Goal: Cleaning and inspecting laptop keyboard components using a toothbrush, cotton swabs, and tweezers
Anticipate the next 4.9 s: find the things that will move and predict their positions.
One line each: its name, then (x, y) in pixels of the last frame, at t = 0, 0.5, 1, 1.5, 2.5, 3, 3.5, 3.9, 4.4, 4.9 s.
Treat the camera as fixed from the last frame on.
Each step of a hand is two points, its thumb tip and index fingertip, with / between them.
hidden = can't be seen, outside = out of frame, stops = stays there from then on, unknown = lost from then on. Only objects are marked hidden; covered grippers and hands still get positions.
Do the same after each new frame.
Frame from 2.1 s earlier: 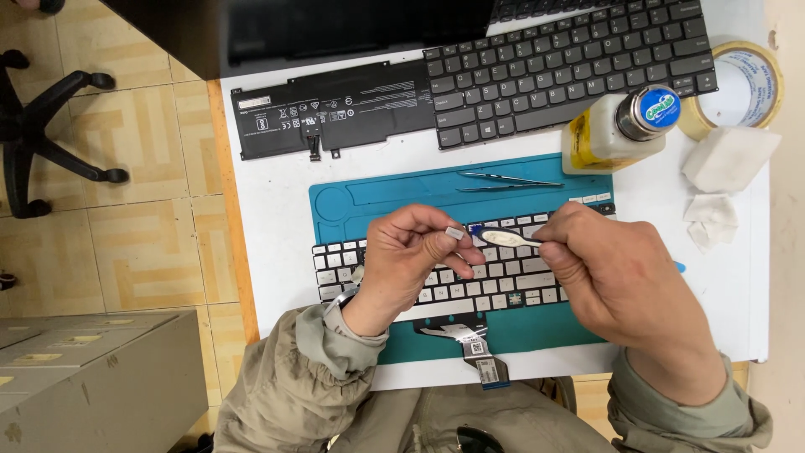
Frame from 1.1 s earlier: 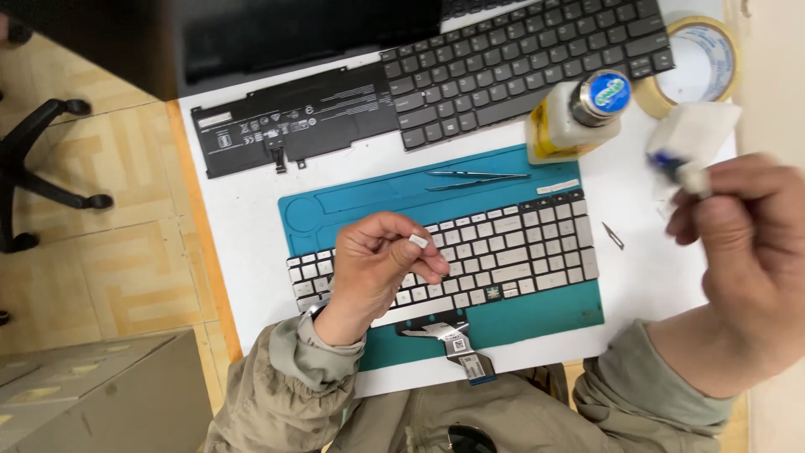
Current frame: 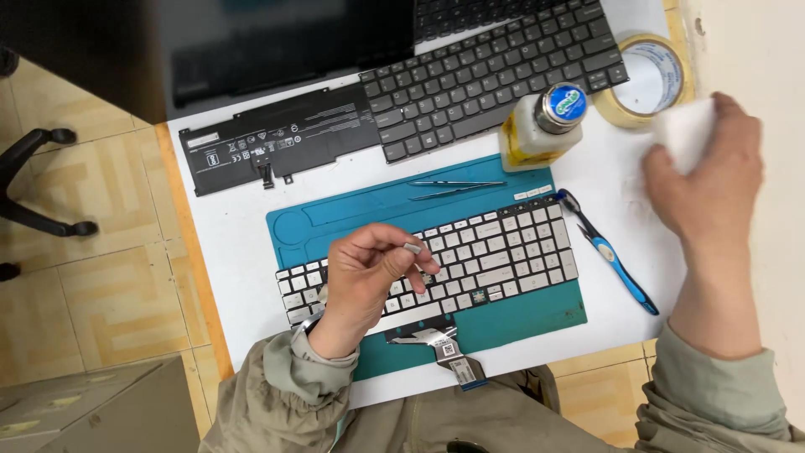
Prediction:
blue and black toothbrush: (606, 252) (606, 252) (606, 252) (606, 252) (606, 252) (606, 252) (606, 252) (609, 245) (572, 255) (573, 242)
small silver keycap: (413, 248) (425, 246) (426, 247) (425, 246) (426, 257) (409, 238) (418, 248) (351, 246) (358, 243) (360, 244)
folded white tissue pad: (686, 133) (507, 252) (466, 247) (459, 248) (478, 240) (625, 150) (620, 146) stops
left hand: (413, 253)/(416, 250) (425, 252)/(433, 235) (422, 252)/(431, 235) (424, 254)/(430, 233) (419, 261)/(413, 235) (408, 243)/(410, 231) (414, 249)/(412, 251) (348, 247)/(348, 249) (358, 244)/(349, 246) (360, 245)/(351, 247)
right hand: (661, 149)/(722, 95) (485, 266)/(491, 224) (449, 259)/(454, 227) (442, 260)/(449, 226) (468, 240)/(479, 241) (645, 148)/(645, 117) (615, 202)/(609, 199) (606, 245)/(608, 232) (563, 254)/(571, 246) (571, 237)/(584, 245)

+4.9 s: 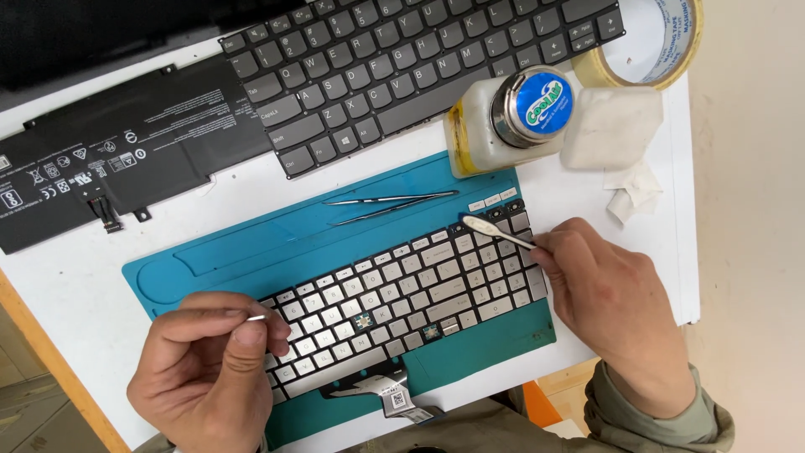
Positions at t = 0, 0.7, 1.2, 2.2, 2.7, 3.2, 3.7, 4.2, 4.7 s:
small silver keycap: (257, 317) (261, 317) (268, 317) (282, 312) (283, 314) (284, 311) stops
left hand: (254, 320)/(243, 323) (260, 322)/(249, 321) (266, 320)/(255, 319) (271, 321)/(271, 310) stops

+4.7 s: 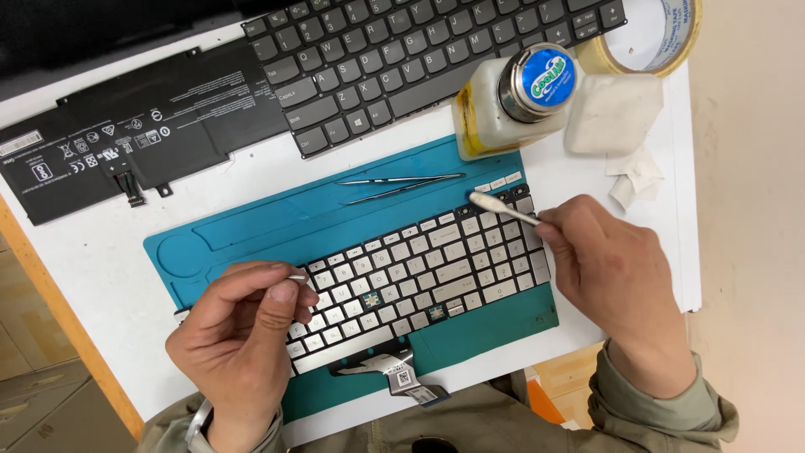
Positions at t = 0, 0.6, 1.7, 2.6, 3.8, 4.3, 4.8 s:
blue and black toothbrush: (552, 229) (615, 219) (593, 223) stops
small silver keycap: (297, 277) (316, 280) (341, 267) (332, 265) (294, 270) (300, 275) (328, 277)
folded white tissue pad: (614, 113) (614, 113) (603, 97) (596, 105) stops
metal tweezers: (402, 184) (402, 184) (402, 184) (409, 202) (552, 119) (433, 200) (602, 198)
solvent bottle with blue-labelled metal cap: (514, 103) (514, 103) (514, 103) (514, 103) (512, 101) (420, 157) (419, 155)
left hand: (287, 285)/(285, 275) (304, 288)/(304, 275) (334, 277)/(336, 255) (327, 272)/(323, 256) (293, 283)/(285, 269) (297, 286)/(291, 273) (325, 288)/(318, 273)
right hand: (550, 224)/(560, 231) (608, 205)/(616, 209) (623, 112)/(648, 48) (399, 207)/(403, 194) (481, 158)/(529, 17) (394, 206)/(407, 116) (507, 282)/(546, 117)

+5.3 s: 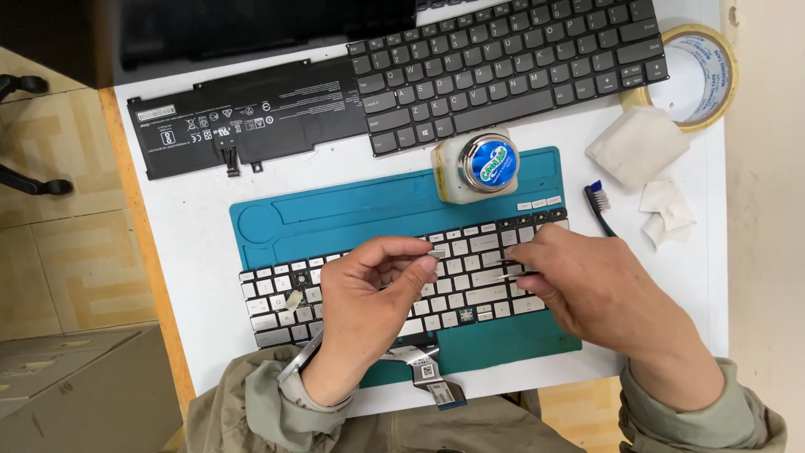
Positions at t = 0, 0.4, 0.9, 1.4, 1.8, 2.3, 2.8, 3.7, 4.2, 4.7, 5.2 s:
small silver keycap: (436, 254) (438, 252) (444, 262) (447, 263) (448, 263) (449, 262) (508, 230) (508, 221) stops
metal tweezers: (535, 269) (516, 262) (488, 262) (485, 262) (487, 262) (490, 261) (550, 234) (544, 224) stops
left hand: (433, 263)/(429, 249) (436, 261)/(432, 248) (439, 267)/(437, 253) (442, 269)/(440, 257) (443, 270)/(442, 259) (443, 270)/(442, 259) (446, 271)/(446, 256) (451, 269)/(455, 266) stops
right hand: (524, 274)/(513, 256) (512, 268)/(489, 243) (478, 273)/(472, 252) (479, 273)/(473, 255) (479, 272)/(476, 255) (480, 272)/(476, 255) (540, 239)/(542, 227) (544, 221)/(538, 218) (554, 212)/(537, 214) (556, 209)/(537, 215) (542, 218)/(534, 212)

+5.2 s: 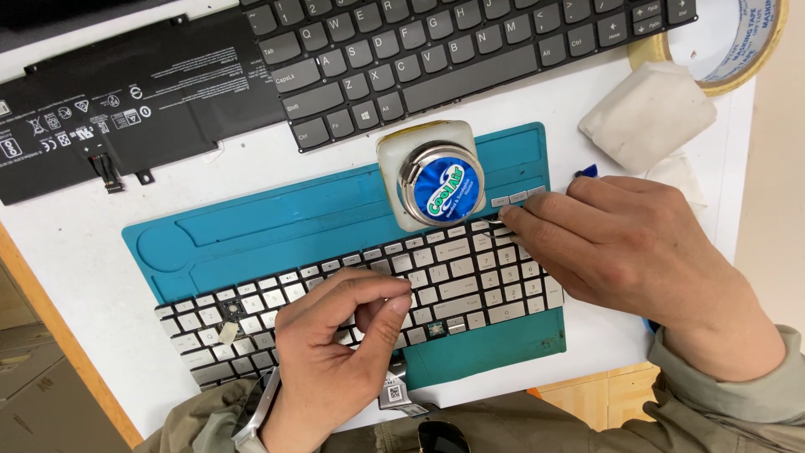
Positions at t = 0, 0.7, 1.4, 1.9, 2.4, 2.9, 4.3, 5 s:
metal tweezers: (523, 224) (542, 284) (541, 282) (660, 229) (734, 340) (571, 314) (510, 296) (520, 298)
left hand: (405, 296)/(407, 291) (428, 274)/(476, 230) (414, 280)/(472, 224) (405, 294)/(456, 235) (441, 292)/(480, 225) (445, 290)/(484, 225) (386, 317)/(414, 287) (394, 310)/(411, 286)
right hand: (521, 219)/(510, 213) (561, 252)/(495, 237) (532, 234)/(490, 227) (655, 220)/(640, 174) (662, 304)/(707, 324) (556, 300)/(563, 310) (509, 296)/(500, 289) (514, 298)/(509, 291)

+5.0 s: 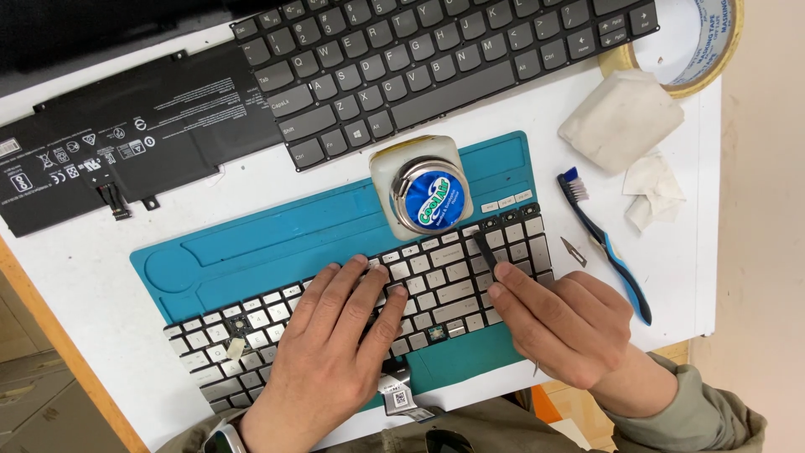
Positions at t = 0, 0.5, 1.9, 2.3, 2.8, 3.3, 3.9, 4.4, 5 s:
metal tweezers: (506, 294) (495, 293) (503, 295) (502, 291) (494, 295) (501, 296) (614, 151) (630, 143) (633, 149)
right hand: (500, 294)/(496, 288) (493, 296)/(489, 288) (499, 297)/(495, 290) (499, 292)/(492, 285) (494, 300)/(487, 290) (498, 296)/(493, 288) (619, 167)/(633, 141) (628, 162)/(653, 126) (582, 259)/(610, 238)

